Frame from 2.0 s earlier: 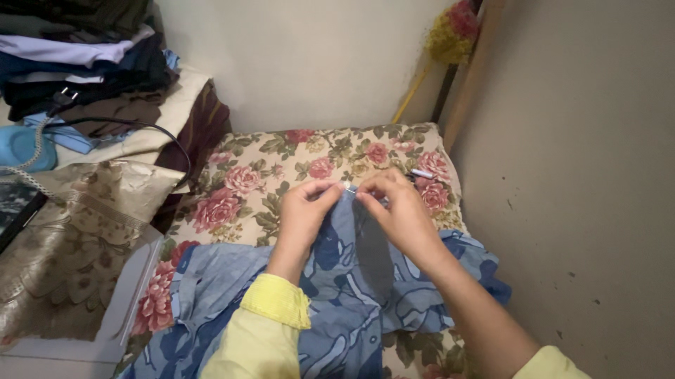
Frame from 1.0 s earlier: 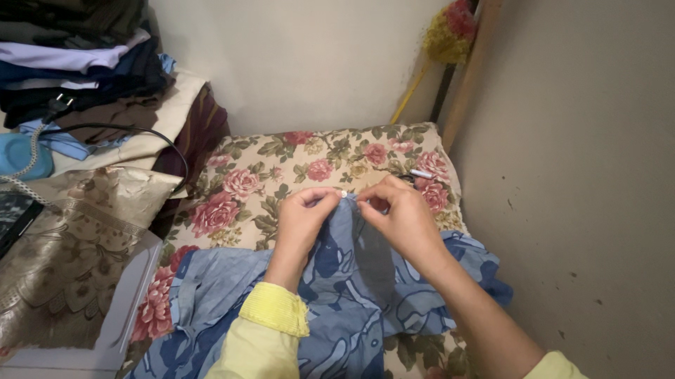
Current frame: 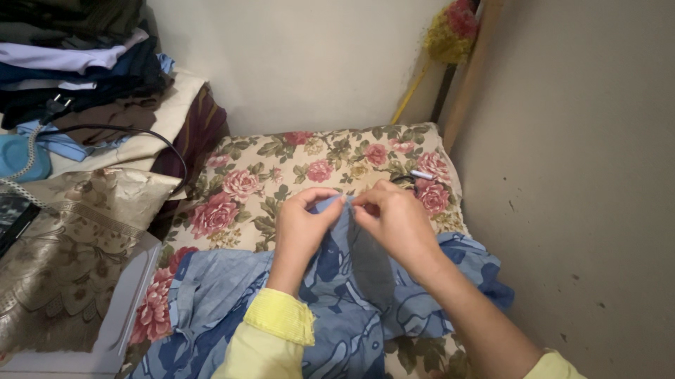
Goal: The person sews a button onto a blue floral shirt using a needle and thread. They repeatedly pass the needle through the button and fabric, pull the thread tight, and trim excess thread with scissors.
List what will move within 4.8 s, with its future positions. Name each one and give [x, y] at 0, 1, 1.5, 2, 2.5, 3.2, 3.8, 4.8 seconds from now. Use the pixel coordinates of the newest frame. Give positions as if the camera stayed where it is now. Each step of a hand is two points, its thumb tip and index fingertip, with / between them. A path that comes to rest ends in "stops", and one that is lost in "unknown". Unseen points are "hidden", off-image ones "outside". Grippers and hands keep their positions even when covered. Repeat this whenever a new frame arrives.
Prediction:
sewing needle with thread: [351, 203] [355, 195] [369, 202] [390, 172] hidden hidden [353, 210] [358, 213]
left hand: [340, 201]/[336, 198] [346, 214]/[346, 206] [355, 224]/[356, 218] [349, 227]/[355, 223] [351, 225]/[357, 222] [351, 221]/[356, 220] stops
right hand: [356, 212]/[357, 202] [364, 191]/[358, 193] [385, 179]/[378, 185] [418, 165]/[403, 165] [433, 174]/[417, 174] [433, 187]/[417, 187] [362, 212]/[356, 210] [368, 216]/[361, 214]

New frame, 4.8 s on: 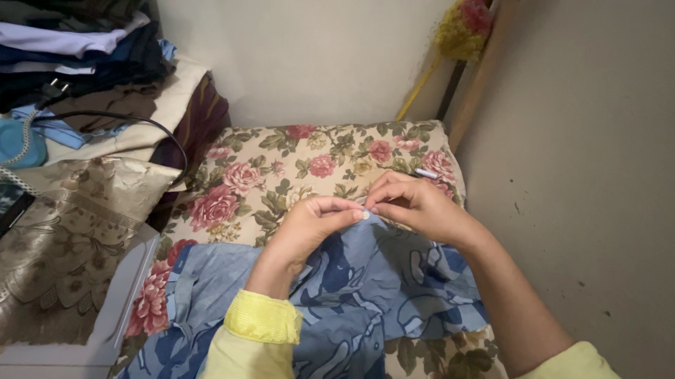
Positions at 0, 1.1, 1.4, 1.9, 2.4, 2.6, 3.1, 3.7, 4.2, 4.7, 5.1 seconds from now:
small white button: [365, 215] [362, 211] [363, 211] [362, 207] [355, 203] [353, 201] stops
sewing needle with thread: [366, 208] [366, 206] [366, 205] [364, 199] [371, 185] [374, 179] [361, 204] [384, 162] [357, 196] [393, 160] [365, 185]
left hand: [358, 216]/[363, 211] [354, 214]/[360, 209] [355, 212]/[360, 207] [355, 211]/[360, 204] [348, 202]/[354, 197] [345, 204]/[348, 198] stops
right hand: [376, 212]/[368, 209] [375, 211]/[367, 206] [374, 209]/[367, 200] [374, 202]/[370, 189] [363, 209]/[360, 202] [384, 173]/[379, 175] [373, 217]/[375, 206] [388, 163]/[394, 150] [364, 198]/[367, 193] [398, 159]/[400, 158] [373, 190]/[372, 166]

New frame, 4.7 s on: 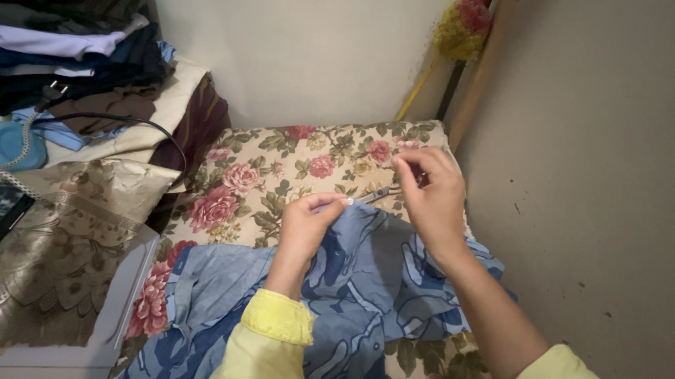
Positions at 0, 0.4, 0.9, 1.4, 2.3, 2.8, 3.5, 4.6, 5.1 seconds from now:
sewing needle with thread: [391, 161] [364, 186] [358, 201] [358, 201] [356, 202] [356, 202] [354, 202] hidden [351, 207]
right hand: [396, 161]/[399, 159] [372, 191]/[371, 167] [367, 208]/[368, 196] [367, 208]/[368, 198] [364, 210]/[365, 199] [364, 210]/[364, 199] [360, 209]/[363, 199] [350, 212]/[350, 209] [360, 210]/[352, 205]

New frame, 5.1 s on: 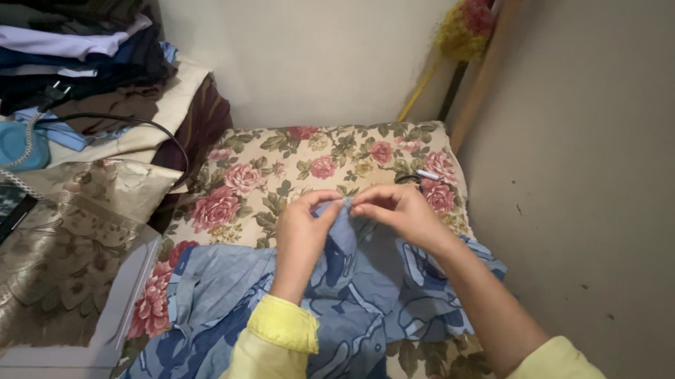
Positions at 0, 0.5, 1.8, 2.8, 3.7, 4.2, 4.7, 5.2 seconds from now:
sewing needle with thread: [351, 207] [350, 202] [367, 202] [363, 204] [366, 208] [364, 198] [373, 184] [376, 184]
left hand: [340, 201]/[337, 196] [348, 202]/[344, 197] [361, 223]/[361, 217] [357, 220]/[359, 209] [359, 221]/[361, 211] [354, 219]/[356, 206] [357, 223]/[360, 204] [359, 224]/[359, 209]
right hand: [360, 210]/[352, 205] [354, 201]/[357, 158] [378, 180]/[373, 186] [368, 201]/[398, 207] [369, 206]/[372, 222] [368, 192]/[369, 202] [376, 178]/[374, 186] [378, 181]/[379, 189]

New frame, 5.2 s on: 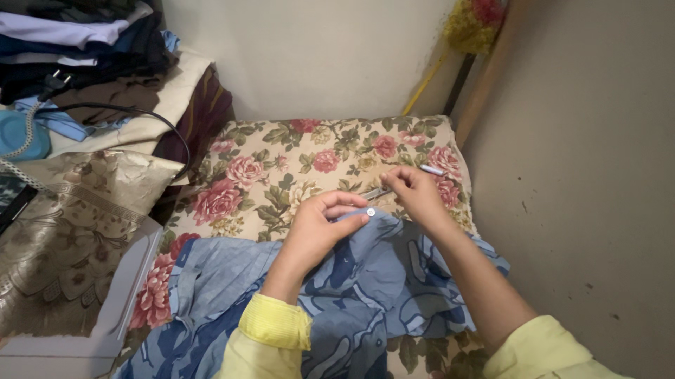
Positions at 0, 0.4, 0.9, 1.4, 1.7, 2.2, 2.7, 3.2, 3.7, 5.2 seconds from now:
sewing needle with thread: [382, 180] [365, 192] [358, 189] [365, 184] [368, 179] [356, 193] [362, 202] stops
left hand: [364, 220]/[364, 205] [365, 220]/[365, 203] [367, 221]/[367, 207] [363, 222]/[364, 203] [362, 225]/[362, 220] [358, 219]/[362, 218] [358, 219]/[360, 218] [355, 215]/[357, 214] stops
right hand: [384, 177]/[384, 184] [372, 194]/[360, 203] [366, 188]/[381, 204] [370, 185]/[384, 191] [375, 181]/[383, 186] [372, 183]/[369, 166] [371, 206]/[365, 201] [371, 212]/[366, 207] stops

